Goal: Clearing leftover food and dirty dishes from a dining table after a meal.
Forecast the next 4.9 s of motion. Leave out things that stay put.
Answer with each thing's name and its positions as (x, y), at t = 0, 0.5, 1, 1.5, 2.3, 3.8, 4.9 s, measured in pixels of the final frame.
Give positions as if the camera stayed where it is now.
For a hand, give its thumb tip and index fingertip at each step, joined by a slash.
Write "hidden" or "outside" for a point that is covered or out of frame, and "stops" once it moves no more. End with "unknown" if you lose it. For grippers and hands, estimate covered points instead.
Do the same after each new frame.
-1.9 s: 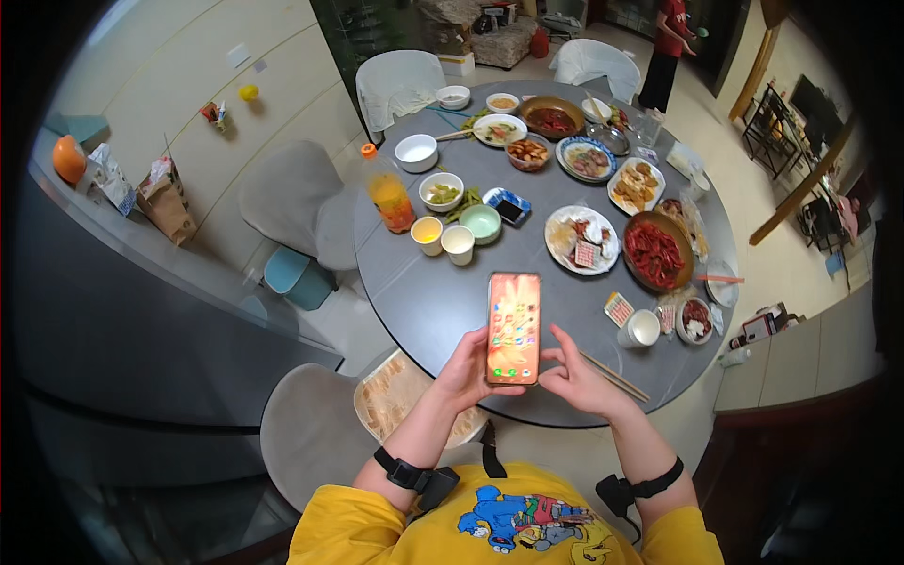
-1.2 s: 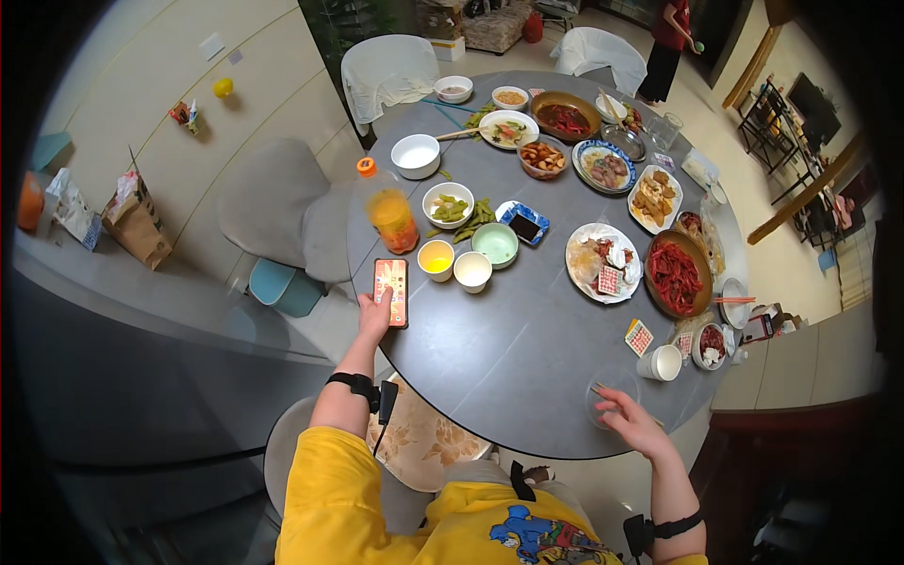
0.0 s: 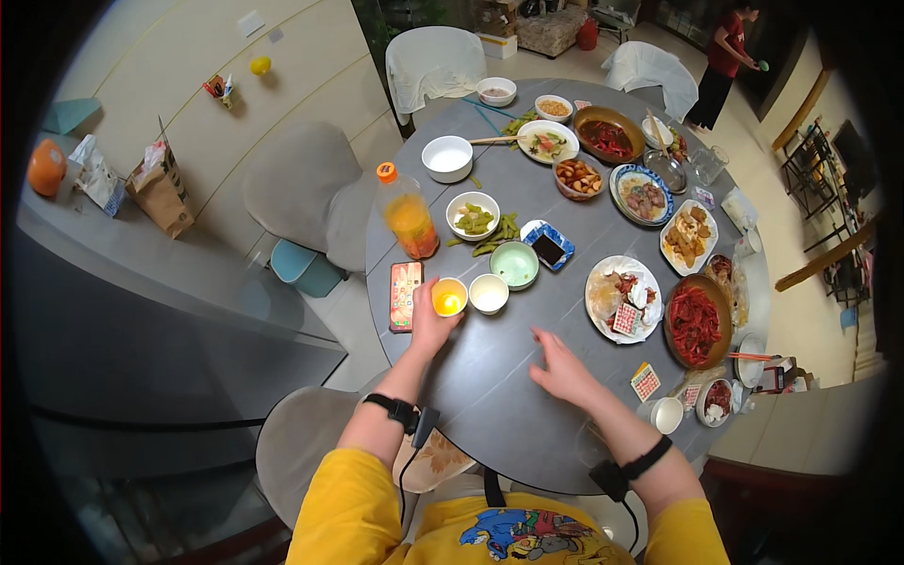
paper cup used for orange juice: (449, 298) (460, 362) (461, 327) (522, 351) (536, 369) (790, 441) (785, 303)
empty paper cup: (489, 294) (486, 302) (527, 369) (545, 366) (662, 412) stops
left hand: (460, 309)/(435, 276) (471, 376)/(445, 338) (476, 336)/(447, 305) (535, 369)/(518, 322) (546, 388)/(537, 344) (788, 457)/(799, 423) (792, 307)/(781, 292)
right hand: (531, 366)/(534, 331) (489, 319)/(490, 276) (533, 381)/(531, 340) (546, 383)/(561, 332) (654, 425)/(680, 397) (773, 463)/(784, 438) (738, 265)/(734, 234)

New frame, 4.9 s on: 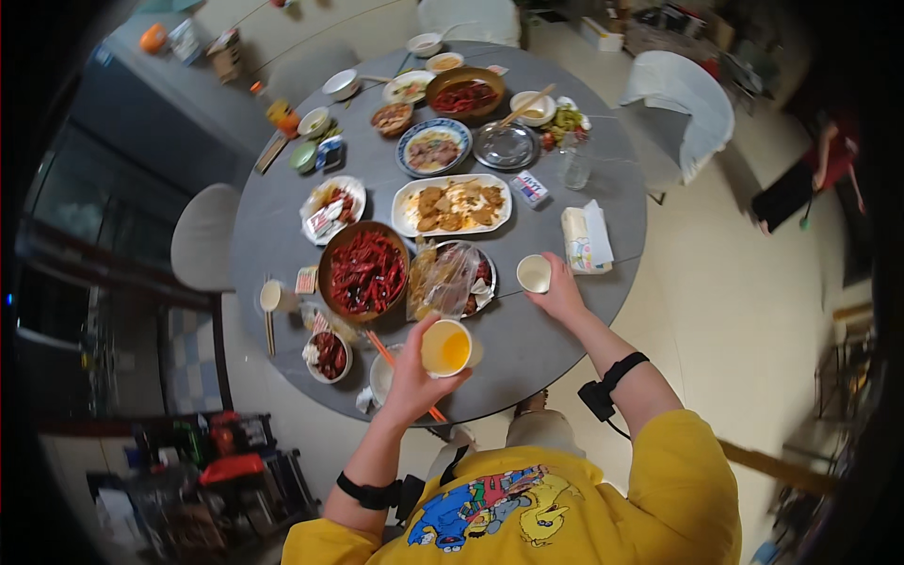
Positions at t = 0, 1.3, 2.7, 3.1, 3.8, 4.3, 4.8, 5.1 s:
paper cup used for orange juice: (448, 347) (396, 400) (297, 398) (235, 391) (158, 404) (127, 386) (114, 379) (107, 373)
empty paper cup: (534, 274) (401, 410) (303, 406) (238, 397) hidden hidden hidden hidden
white floral bowl: (395, 377) (395, 377) (418, 370) (310, 364) (155, 365) (118, 354) (105, 353) (99, 343)
pair of orange chopsticks: (403, 373) (403, 373) (452, 358) (334, 353) (153, 351) (113, 340) (100, 341) (94, 333)
left hand: (463, 371)/(433, 317) (417, 418)/(376, 382) (313, 413)/(284, 381) (248, 399)/(224, 379) (163, 405)/(153, 403) (130, 384)/(125, 390) (115, 374)/(113, 381) (108, 370)/(106, 376)
right hand: (526, 294)/(541, 252) (432, 396)/(394, 352) (456, 362)/(455, 351) (348, 361)/(346, 350) (166, 352)/(166, 351) (123, 340)/(125, 340) (108, 341)/(110, 342) (103, 333)/(104, 334)

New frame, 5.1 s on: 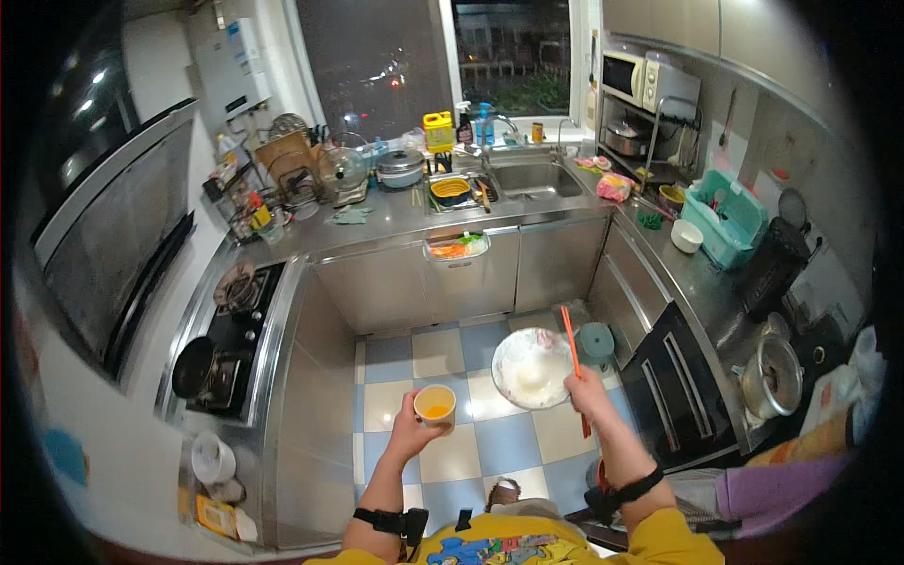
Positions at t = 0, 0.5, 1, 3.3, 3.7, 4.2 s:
paper cup used for orange juice: (435, 405) (486, 227) (506, 180) (501, 178) (461, 232) (439, 241)
white floral bowl: (534, 369) (558, 230) (556, 186) (550, 201) stops
pair of orange chopsticks: (576, 369) (586, 231) (574, 190) (530, 204) stops
left hand: (448, 424)/(426, 390) (492, 240)/(478, 220) (513, 189)/(498, 178) (509, 187)/(490, 183) (468, 230)/(451, 244) (445, 268)/(443, 276)
right hand: (568, 377)/(566, 380) (581, 238)/(578, 241) (568, 194)/(567, 195) (520, 204)/(517, 208) (488, 196)/(484, 200) (466, 251)/(446, 244)

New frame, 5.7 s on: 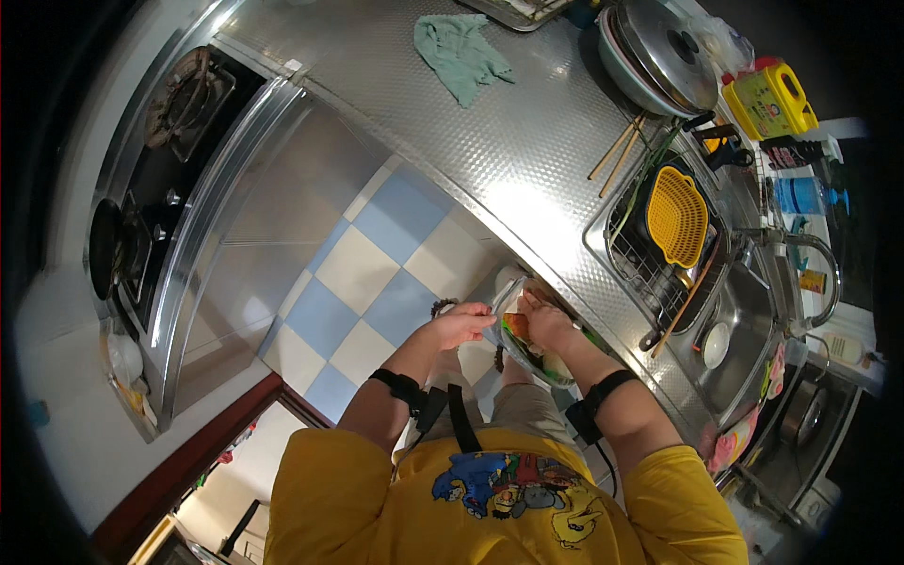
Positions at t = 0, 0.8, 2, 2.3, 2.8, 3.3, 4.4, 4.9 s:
paper cup used for orange juice: hidden hidden (554, 314) (554, 314) (530, 304) (522, 308) (558, 330) (566, 337)
clear plastic trash bag with scraps: (528, 335) (541, 339) (540, 332) (548, 335) (526, 325) (519, 332) (561, 340) (565, 349)
left hand: (494, 314)/(492, 314) (540, 312)/(536, 315) (539, 343)/(533, 349) (541, 337)/(532, 343) (508, 269)/(488, 270) (494, 264)/(495, 261) (536, 274)/(499, 276) (529, 294)/(516, 288)
right hand: (536, 331)/(522, 293) (557, 346)/(549, 321) (554, 370)/(548, 372) (574, 382)/(574, 386) (585, 344)/(584, 344) (569, 373)/(568, 374) (628, 390)/(620, 409) (638, 384)/(647, 379)

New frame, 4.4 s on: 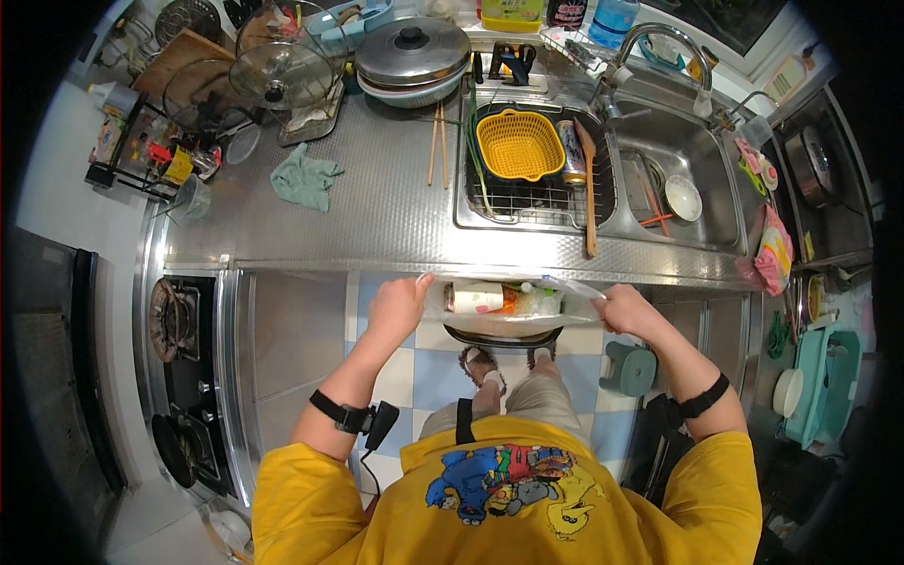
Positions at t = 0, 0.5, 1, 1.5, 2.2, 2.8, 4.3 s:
left hand: (430, 274)/(417, 295) (433, 290)/(421, 293) (463, 334)/(447, 271) (371, 491)/(365, 493) outside outside outside
right hand: (593, 298)/(605, 318) (584, 286)/(592, 276) (568, 344)/(525, 283) (481, 448)/(444, 423) outside outside outside

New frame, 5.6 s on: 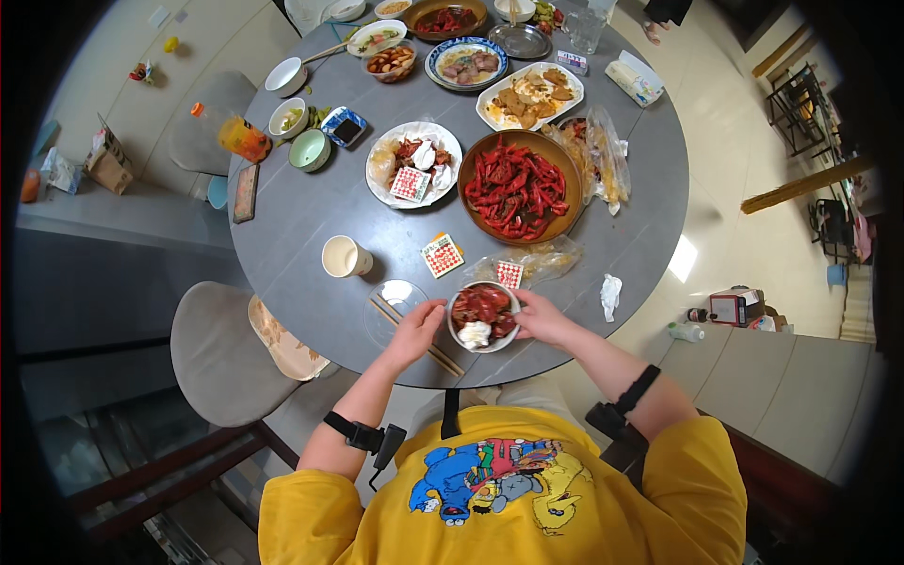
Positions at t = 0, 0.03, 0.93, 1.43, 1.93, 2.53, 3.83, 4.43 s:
small bowl of crayfish shells: (483, 316) (477, 317) (456, 313) stops
crumpled white tissue: (610, 297) (610, 297) (605, 283) (601, 229) (573, 245) (569, 247) (550, 244) (561, 276)
greasy clear plastic glove: (530, 263) (530, 263) (530, 263) (542, 264) (536, 276) (535, 275) (518, 282) (520, 281)
red checkered packet: (508, 274) (508, 274) (508, 274) (521, 290) (535, 309) (578, 319) stops
left hand: (437, 307)/(442, 300) (436, 308)/(442, 302) (501, 273)/(490, 241) (514, 285)/(499, 264) (517, 309)/(505, 299) (554, 317)/(510, 289) (519, 306)/(487, 303) (517, 306)/(486, 301)
right hand: (518, 315)/(507, 290) (509, 315)/(499, 289) (604, 285)/(610, 273) (605, 233)/(598, 225) (577, 246)/(564, 244) (577, 256)/(568, 248) (558, 242)/(548, 237) (571, 288)/(558, 277)

